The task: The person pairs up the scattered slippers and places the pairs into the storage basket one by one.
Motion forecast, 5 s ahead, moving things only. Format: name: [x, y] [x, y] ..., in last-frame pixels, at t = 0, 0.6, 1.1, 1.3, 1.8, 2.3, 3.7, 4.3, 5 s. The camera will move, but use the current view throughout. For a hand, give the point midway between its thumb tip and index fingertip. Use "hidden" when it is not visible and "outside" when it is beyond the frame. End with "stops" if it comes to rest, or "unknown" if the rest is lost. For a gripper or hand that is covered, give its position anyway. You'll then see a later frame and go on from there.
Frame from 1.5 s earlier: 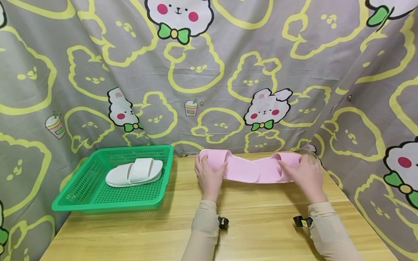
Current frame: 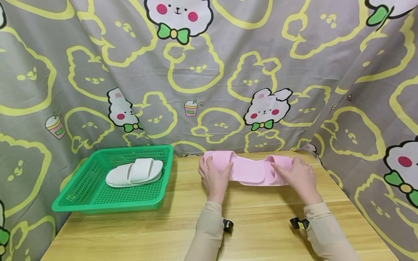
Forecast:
pink slipper: [234, 168] [237, 169] [240, 170] [241, 170] [246, 170] [250, 169] [256, 171] [258, 173] [259, 173]
pink slipper: [270, 172] [271, 173] [273, 174] [273, 174] [275, 172] [277, 172] stops
left hand: [222, 160] [225, 162] [228, 162] [229, 161] [229, 161] [232, 161] [243, 168] [243, 175] [244, 176]

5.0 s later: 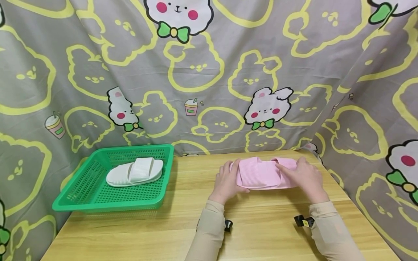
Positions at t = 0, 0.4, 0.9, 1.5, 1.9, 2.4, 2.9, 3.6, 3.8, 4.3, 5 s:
left hand: [245, 176] [246, 176] [249, 176] [250, 176] [250, 175] [252, 175] [252, 175] [253, 175] stops
right hand: [291, 167] [289, 167] [288, 168] [289, 168] [289, 168] [288, 167] [287, 168] [286, 168] [282, 169] [284, 168] [286, 166]

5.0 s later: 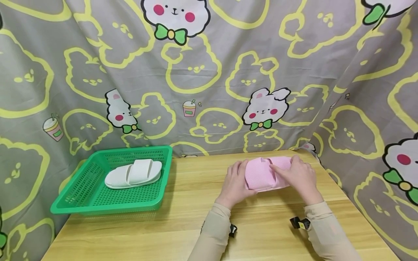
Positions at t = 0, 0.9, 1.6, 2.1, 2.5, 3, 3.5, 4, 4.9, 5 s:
left hand: [253, 177] [253, 176] [252, 176] [252, 176] [252, 176] [253, 177] [252, 177] [249, 176] [244, 169] [242, 168]
right hand: [284, 166] [279, 163] [273, 164] [276, 167] [276, 172] [276, 174] [275, 173] [275, 173] [281, 171] [281, 171]

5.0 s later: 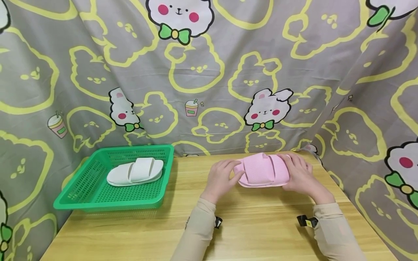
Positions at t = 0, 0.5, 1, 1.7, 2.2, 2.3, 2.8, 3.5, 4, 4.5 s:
left hand: [243, 168] [234, 172] [224, 179] [205, 187] [186, 188] [182, 188] [161, 190] [135, 192] [116, 191] [105, 190]

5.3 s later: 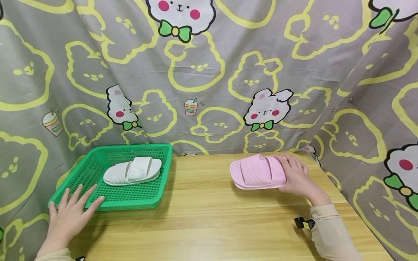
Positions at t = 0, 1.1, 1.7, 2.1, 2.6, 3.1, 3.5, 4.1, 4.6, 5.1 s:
pink slipper: [256, 171] [244, 165] [229, 163] [222, 161] [212, 158] [199, 156] [187, 153] [176, 150] [170, 146] [162, 144]
pink slipper: [276, 171] [264, 165] [248, 162] [241, 159] [231, 157] [219, 154] [207, 153] [197, 150] [191, 146] [182, 144]
right hand: [278, 173] [266, 167] [250, 164] [243, 161] [232, 158] [219, 156] [207, 155] [197, 153] [191, 150] [184, 147]

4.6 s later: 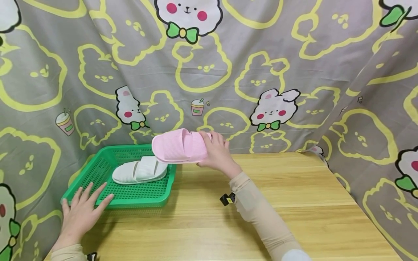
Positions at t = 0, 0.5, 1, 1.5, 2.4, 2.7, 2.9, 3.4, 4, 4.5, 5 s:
pink slipper: [177, 146] [169, 144] [159, 144] [147, 144] [136, 149] [134, 154] [132, 156] [131, 164] [129, 173] [128, 176] [127, 179]
pink slipper: [197, 146] [189, 144] [178, 142] [166, 141] [154, 143] [151, 148] [149, 150] [146, 157] [143, 166] [142, 169] [140, 172]
right hand: [198, 149] [190, 146] [181, 145] [169, 142] [157, 145] [154, 149] [152, 152] [149, 159] [145, 167] [144, 171] [142, 174]

